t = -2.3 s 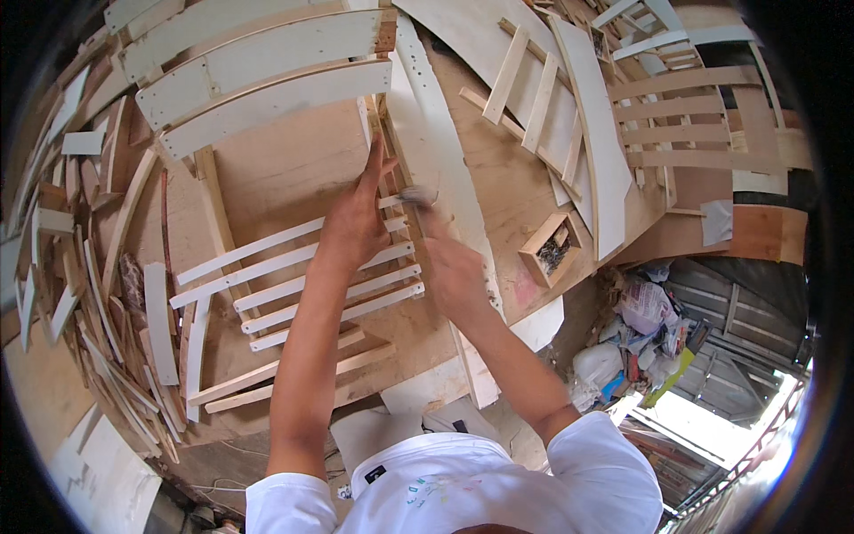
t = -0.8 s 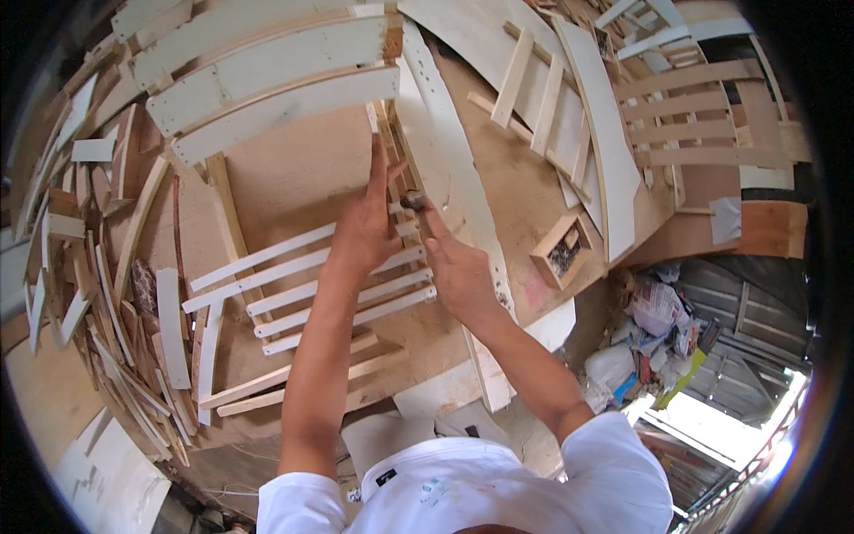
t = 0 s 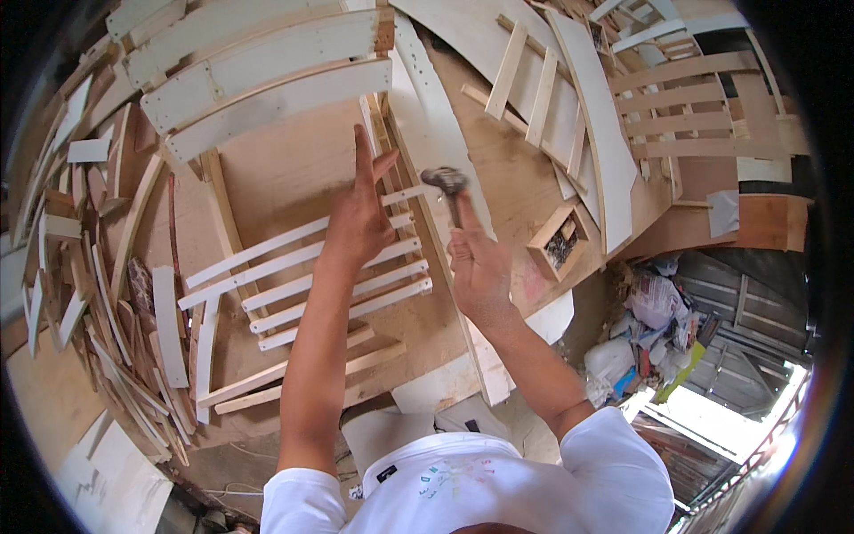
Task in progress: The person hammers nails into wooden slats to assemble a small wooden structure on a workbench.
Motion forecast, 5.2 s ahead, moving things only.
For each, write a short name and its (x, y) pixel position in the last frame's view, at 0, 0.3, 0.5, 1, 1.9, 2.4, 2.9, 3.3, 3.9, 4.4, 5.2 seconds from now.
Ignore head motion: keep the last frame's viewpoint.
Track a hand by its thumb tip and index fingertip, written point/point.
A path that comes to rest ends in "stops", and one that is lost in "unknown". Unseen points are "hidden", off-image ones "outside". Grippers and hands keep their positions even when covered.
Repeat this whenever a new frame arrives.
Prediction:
hammer with wooden handle: (452, 199) (440, 202) (472, 195) (447, 197) (426, 201) (411, 226) (325, 209) (324, 211) (327, 211) (396, 331) (563, 259)
thin white wooden slat: (302, 232) (301, 234) (303, 233) (304, 233) (304, 235) (296, 240) (300, 231) (312, 227) (306, 228) (321, 218) (321, 218)
left hand: (375, 216)/(352, 126) (377, 215)/(355, 129) (386, 218)/(356, 126) (379, 218)/(356, 129) (372, 206)/(356, 129) (232, 277)/(219, 244) (218, 268)/(222, 251) (224, 269)/(227, 251) (224, 267)/(226, 252) (222, 258)/(221, 240) (527, 293)/(536, 279)
right hand: (440, 240)/(439, 203) (442, 235)/(436, 195) (437, 232)/(436, 189) (438, 232)/(435, 193) (435, 229)/(437, 191) (386, 252)/(399, 236) (329, 236)/(340, 223) (324, 237)/(339, 225) (325, 238)/(340, 225) (380, 348)/(398, 327) (554, 274)/(559, 273)

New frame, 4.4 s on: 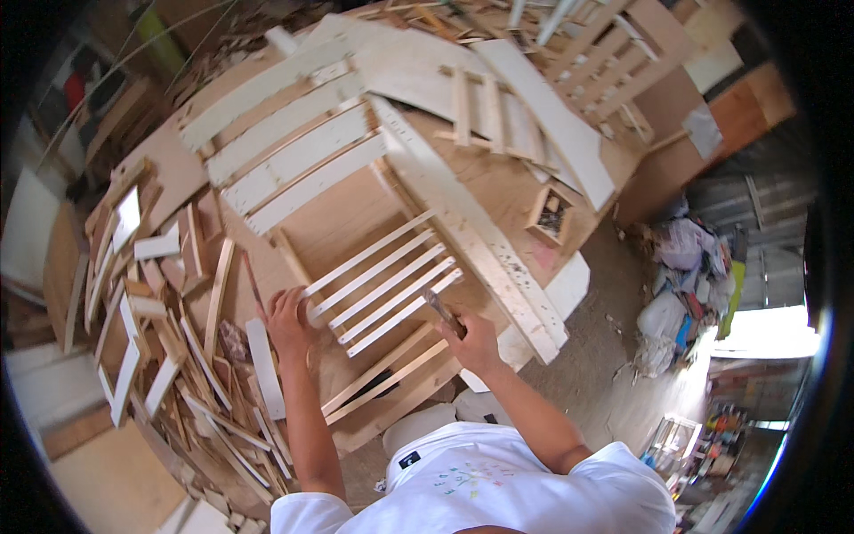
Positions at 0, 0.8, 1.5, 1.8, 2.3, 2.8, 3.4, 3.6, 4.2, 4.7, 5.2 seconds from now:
hammer with wooden handle: (444, 312) (557, 225) (542, 213) (543, 211) (530, 209) (531, 216) (536, 210) (523, 215) (538, 208) (557, 201) (529, 218)
left hand: (300, 303)/(297, 289) (535, 260)/(537, 246) (534, 240)/(533, 227) (530, 236)/(529, 222) (531, 236)/(526, 224) (530, 236)/(523, 222) (527, 238)/(520, 223) (526, 239)/(519, 223) (526, 239)/(519, 225) (529, 233)/(525, 216) (523, 237)/(519, 226)
right hand: (436, 327)/(445, 311) (553, 240)/(559, 238) (547, 227)/(552, 220) (545, 225)/(552, 218) (540, 220)/(542, 210) (542, 224)/(545, 216) (541, 223)/(543, 218) (531, 228)/(534, 219) (543, 223)/(547, 221) (549, 221)/(553, 220) (539, 227)/(543, 219)

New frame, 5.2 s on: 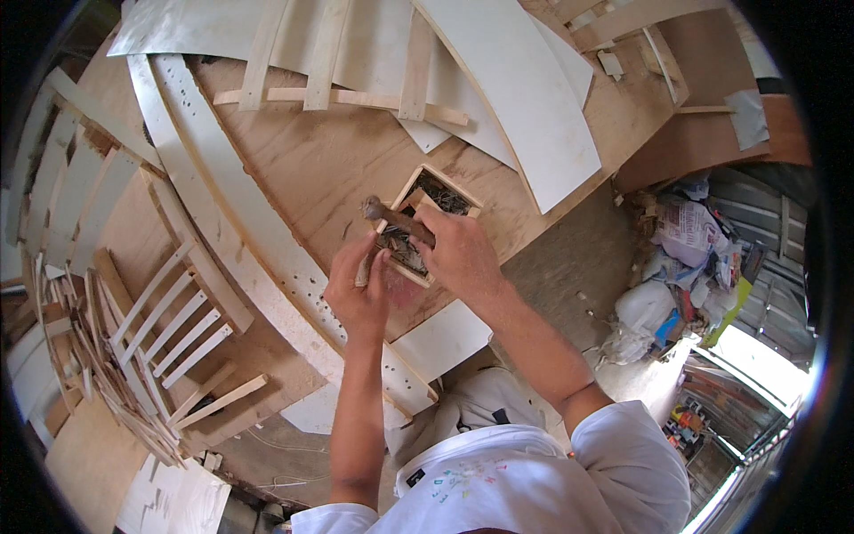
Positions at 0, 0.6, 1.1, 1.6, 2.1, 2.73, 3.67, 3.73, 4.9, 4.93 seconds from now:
hammer with wooden handle: (396, 219) (417, 219) (422, 215) (408, 225) (483, 203) (498, 197) (485, 182) (485, 183) (471, 176) (470, 176)
left hand: (382, 251)/(372, 234) (381, 254)/(370, 234) (381, 252)/(372, 234) (383, 254)/(374, 235) (385, 251)/(373, 234) (442, 237)/(435, 224) (431, 240)/(419, 220) (432, 242)/(419, 222) (426, 248)/(402, 229) (427, 248)/(402, 228)
right hand: (415, 236)/(426, 222) (421, 242)/(435, 231) (426, 236)/(440, 234) (428, 252)/(441, 233) (455, 233)/(468, 228) (469, 220)/(484, 211) (466, 209)/(477, 204) (466, 210)/(477, 205) (453, 210)/(464, 197) (452, 211)/(465, 197)

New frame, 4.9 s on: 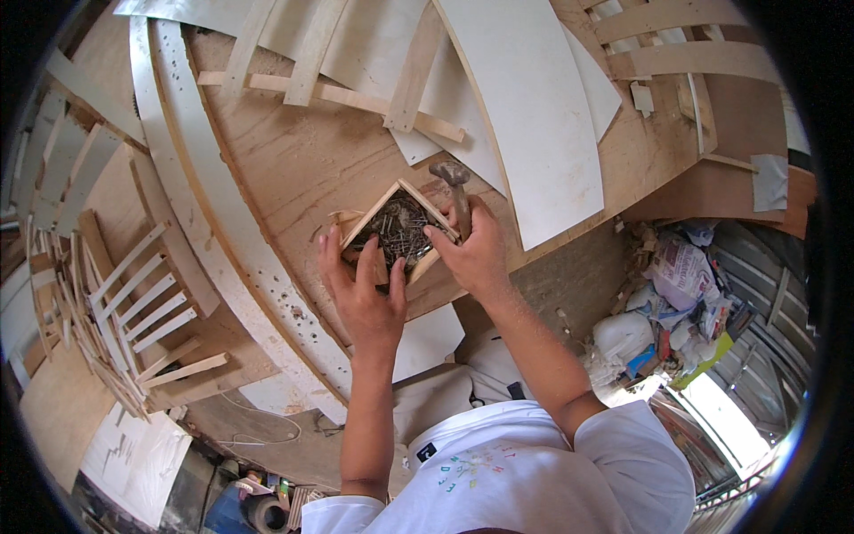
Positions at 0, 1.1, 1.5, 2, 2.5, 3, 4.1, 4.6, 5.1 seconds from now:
hammer with wooden handle: (458, 195) (419, 218) (416, 209) (388, 215) (432, 207) (391, 230) (373, 249) (398, 193) (395, 189)
left hand: (397, 264)/(374, 241) (377, 296)/(350, 278) (380, 292)/(351, 277) (384, 292)/(354, 275) (385, 292)/(355, 275) (384, 293)/(354, 274) (384, 294)/(353, 276) (384, 288)/(374, 277) (394, 267)/(395, 260)
right hand: (431, 229)/(448, 215) (404, 264)/(432, 223) (410, 253)/(429, 218) (399, 248)/(406, 221) (416, 243)/(439, 227) (411, 257)/(419, 230) (419, 255)/(407, 226) (418, 222)/(426, 191) (411, 223)/(418, 187)

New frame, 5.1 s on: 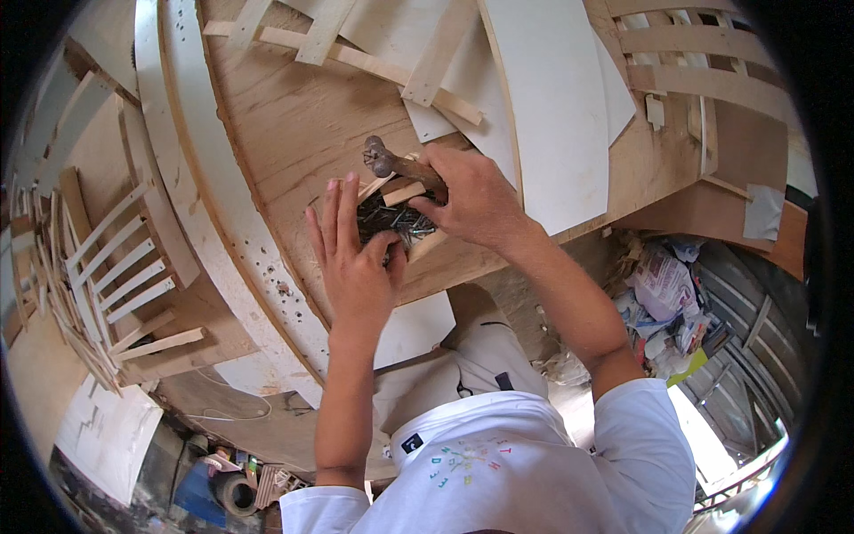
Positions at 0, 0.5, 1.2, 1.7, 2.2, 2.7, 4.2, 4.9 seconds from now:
hammer with wooden handle: (403, 166) (432, 188) (400, 198) (391, 199) (402, 188) (411, 189) (406, 179) (404, 180)
left hand: (391, 248)/(394, 240) (350, 263)/(345, 260) (348, 265)/(327, 240) (352, 263)/(333, 239) stops
right hand: (415, 202)/(427, 166) (421, 232)/(441, 209) (411, 237)/(424, 208) (403, 236)/(418, 210) (399, 230)/(424, 203) (407, 230)/(431, 202) (392, 218)/(426, 199) (394, 220)/(427, 202)

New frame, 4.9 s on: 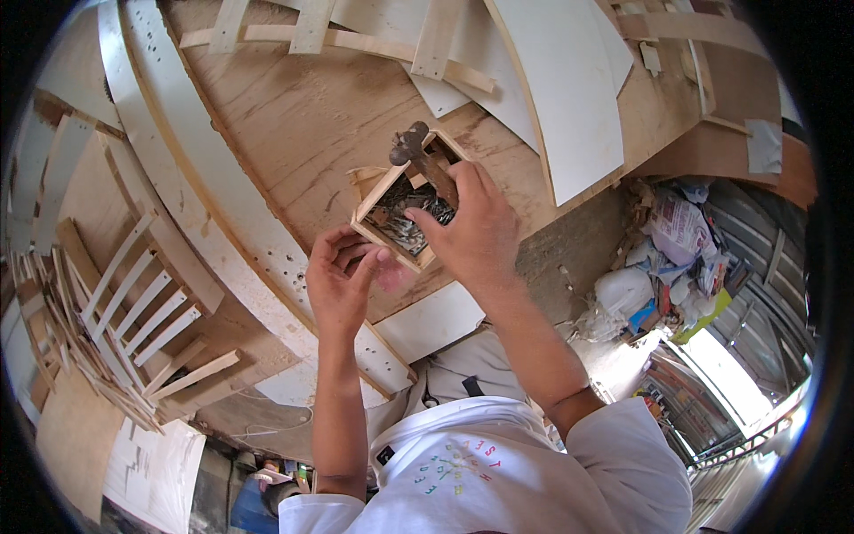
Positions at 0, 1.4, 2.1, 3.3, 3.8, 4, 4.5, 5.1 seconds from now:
hammer with wooden handle: (423, 160) (484, 184) (490, 235) (541, 217) (538, 214) (535, 211) (533, 205) (500, 144)
small wooden box of nails: (414, 200) (421, 191) (426, 194) (429, 189) (435, 190) stops
left hand: (384, 251)/(357, 229) (407, 198)/(365, 171) (410, 202)/(373, 176) (430, 188)/(392, 151) (421, 191)/(397, 149) (409, 193)/(394, 150) (423, 189)/(391, 162) (427, 188)/(395, 163)
right hand: (421, 203)/(452, 179) (460, 217)/(469, 195) (465, 257)/(472, 249) (507, 235)/(513, 241) (504, 232)/(510, 239) (504, 231)/(505, 234) (506, 227)/(500, 228) (498, 171)/(501, 144)

